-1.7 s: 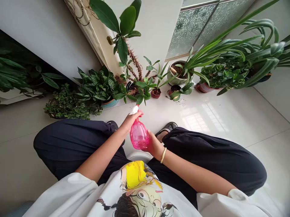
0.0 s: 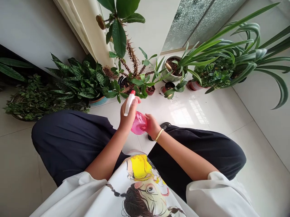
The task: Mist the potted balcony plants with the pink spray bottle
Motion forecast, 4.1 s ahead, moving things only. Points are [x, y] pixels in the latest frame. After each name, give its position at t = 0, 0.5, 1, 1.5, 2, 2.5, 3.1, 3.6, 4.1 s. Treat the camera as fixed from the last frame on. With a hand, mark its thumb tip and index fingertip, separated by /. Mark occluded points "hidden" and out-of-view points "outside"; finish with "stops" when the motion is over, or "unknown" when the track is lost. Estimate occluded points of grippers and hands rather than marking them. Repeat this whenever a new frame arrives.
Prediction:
pink spray bottle: [137, 119] [124, 119] [127, 123] [129, 123] [129, 121] [132, 125] [117, 116] [124, 118] [134, 121]
left hand: [136, 99]/[139, 102] [124, 102]/[128, 101] [132, 111]/[134, 114] [132, 112]/[134, 113] [133, 111]/[134, 111] [133, 109]/[134, 115] [114, 97]/[116, 101] [126, 102]/[128, 109] [137, 111]/[138, 113]
right hand: [145, 114]/[139, 117] [151, 108]/[141, 107] [154, 105]/[146, 102] [160, 98]/[152, 98] [162, 110]/[160, 106] [143, 131]/[142, 121] [142, 137]/[141, 132] stops

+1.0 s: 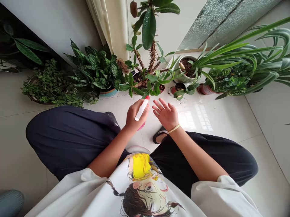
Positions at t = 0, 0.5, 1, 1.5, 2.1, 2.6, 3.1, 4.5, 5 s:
pink spray bottle: [141, 116] [140, 117] [141, 116] [143, 120] [131, 108] [138, 111] [148, 115] hidden [161, 93]
left hand: [148, 105]/[148, 109] [146, 106]/[146, 108] [146, 106]/[147, 106] [147, 103]/[146, 109] [131, 89]/[132, 94] [143, 95]/[143, 102] [153, 106]/[152, 109] unknown
right hand: [168, 103]/[159, 99] [176, 96]/[166, 95] [174, 109]/[171, 105] [151, 128]/[150, 118] [149, 134]/[148, 129] [150, 134]/[149, 130] [150, 134]/[149, 130] [127, 148]/[131, 145] unknown

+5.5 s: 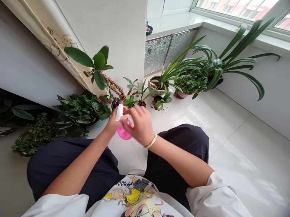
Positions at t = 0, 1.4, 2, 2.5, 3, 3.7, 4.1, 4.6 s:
pink spray bottle: hidden [142, 142] [161, 127] [170, 116] [164, 129] [155, 135] [155, 135] [148, 121]
right hand: [119, 124]/[121, 118] [144, 123]/[145, 121] [163, 114]/[165, 113] [175, 104]/[178, 103] [162, 113]/[164, 114] [151, 118]/[152, 120] [151, 119]/[152, 119] [145, 110]/[145, 111]

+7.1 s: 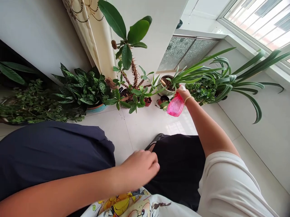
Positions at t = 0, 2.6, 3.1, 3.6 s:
pink spray bottle: [176, 104] [185, 100] [179, 99] hidden
right hand: [177, 91]/[177, 92] [187, 84]/[185, 86] [181, 83]/[178, 88] unknown

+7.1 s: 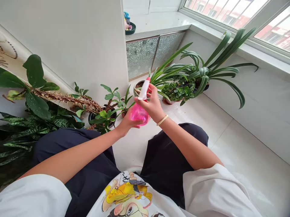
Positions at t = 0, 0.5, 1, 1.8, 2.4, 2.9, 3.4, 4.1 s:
pink spray bottle: [140, 110] [135, 102] [133, 114] [147, 110] [151, 109] [158, 109] [158, 111] [157, 112]
left hand: [144, 120]/[138, 105] [132, 96]/[129, 84] [146, 98]/[146, 98] [160, 99]/[158, 100] [158, 99]/[157, 100] [164, 101]/[164, 101] [166, 102]/[164, 103] [166, 105]/[164, 105]
right hand: [135, 99]/[145, 83] [130, 117]/[139, 101] [126, 125]/[137, 114] [142, 113]/[149, 111] [140, 116]/[137, 111] [141, 113]/[137, 114] [140, 114]/[137, 116] [137, 115]/[135, 118]

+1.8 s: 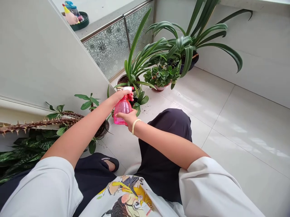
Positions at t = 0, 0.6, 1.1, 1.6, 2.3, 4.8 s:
pink spray bottle: [123, 109] [133, 105] [142, 103] [143, 104] [143, 106] [143, 110]
left hand: [133, 93]/[132, 95] [138, 92]/[137, 93] [147, 92]/[146, 92] [148, 92]/[147, 94] [150, 95]/[148, 96] [148, 95]/[147, 96]
right hand: [114, 115]/[128, 109] [105, 121]/[103, 117] [106, 118]/[105, 120] [104, 120]/[104, 122] [103, 121]/[104, 125] [101, 137]/[101, 140]

